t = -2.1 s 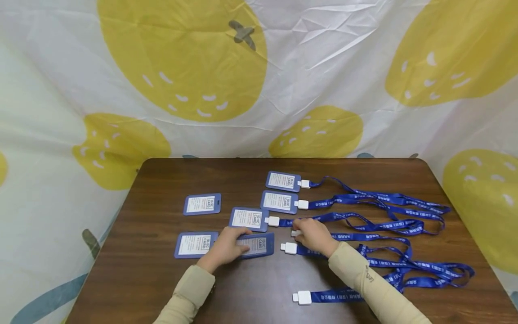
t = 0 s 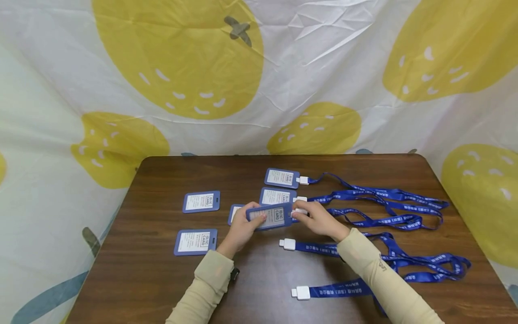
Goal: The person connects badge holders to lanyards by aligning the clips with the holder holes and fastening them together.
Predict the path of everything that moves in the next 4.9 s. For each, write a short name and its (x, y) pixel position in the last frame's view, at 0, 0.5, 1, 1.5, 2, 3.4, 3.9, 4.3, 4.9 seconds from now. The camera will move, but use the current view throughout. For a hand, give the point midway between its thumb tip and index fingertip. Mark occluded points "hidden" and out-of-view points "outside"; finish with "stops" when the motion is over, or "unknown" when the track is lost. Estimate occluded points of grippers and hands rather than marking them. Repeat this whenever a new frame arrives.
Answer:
blue badge holder: (270, 215) (271, 214) (272, 216) (266, 220) (248, 224) (247, 239) (248, 244) stops
blue lanyard with white clip: (373, 236) (373, 235) (373, 236) (376, 236) (378, 234) (366, 233) (354, 234) stops
left hand: (262, 210) (263, 209) (264, 209) (257, 209) (238, 213) (230, 228) (230, 231) (223, 232) (200, 233)
right hand: (286, 211) (286, 210) (284, 211) (285, 219) (303, 219) (306, 228) (285, 243) (281, 246) (286, 249)

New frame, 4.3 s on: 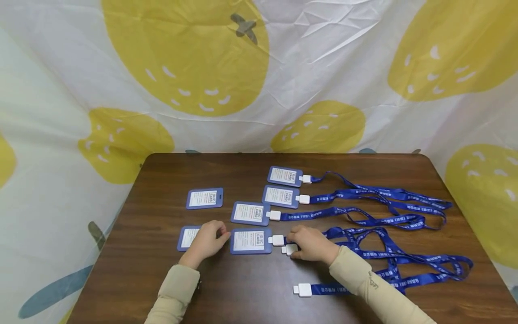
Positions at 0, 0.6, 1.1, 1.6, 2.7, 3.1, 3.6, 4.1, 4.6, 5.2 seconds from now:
blue badge holder: (196, 238) (199, 238) (200, 239) (204, 235) (232, 226) (242, 224) (252, 223) (260, 221) (261, 222) (264, 218)
blue lanyard with white clip: (384, 255) (384, 255) (384, 256) (384, 256) (390, 256) (392, 257) (394, 253) (393, 249) stops
left hand: (226, 229) (203, 230) (201, 230) (200, 224) (224, 216) (233, 214) (243, 213) (250, 212) (251, 211) (255, 204)
right hand: (284, 244) (288, 247) (289, 250) (291, 246) (291, 228) (288, 221) (284, 220) (282, 219) (282, 218) (286, 216)

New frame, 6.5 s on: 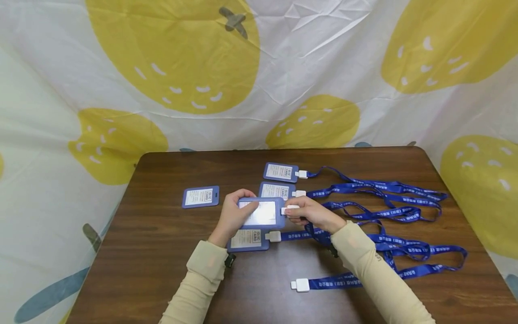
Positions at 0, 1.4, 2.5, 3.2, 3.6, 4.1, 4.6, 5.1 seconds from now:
blue badge holder: (261, 213) (253, 213) (185, 241) stops
blue lanyard with white clip: (386, 240) (378, 236) (307, 238) (319, 238) stops
blue lanyard with white clip: (355, 282) (355, 282) (355, 282) (355, 282) (375, 276) (377, 277) (377, 275) (388, 271)
left hand: (254, 199) (247, 201) (179, 223) (198, 204) (201, 191) stops
right hand: (282, 210) (279, 219) (307, 238) (293, 260) (290, 275) (287, 272) (285, 267) (281, 237)

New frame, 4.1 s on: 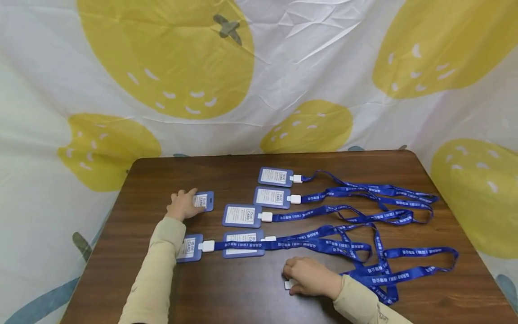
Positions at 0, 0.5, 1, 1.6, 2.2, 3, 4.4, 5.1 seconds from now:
blue badge holder: (197, 202) (197, 202) (196, 202) (201, 195) (218, 187) (245, 198) (255, 196) (255, 198)
blue lanyard with white clip: (372, 280) (373, 279) (383, 275) (387, 266) (385, 261) (328, 241) (327, 244) (325, 246)
left hand: (201, 195) (200, 196) (199, 197) (196, 189) (210, 185) (233, 192) (243, 188) (243, 188)
right hand: (283, 277) (282, 272) (276, 242) (283, 213) (281, 200) (276, 189) (275, 188) (273, 192)

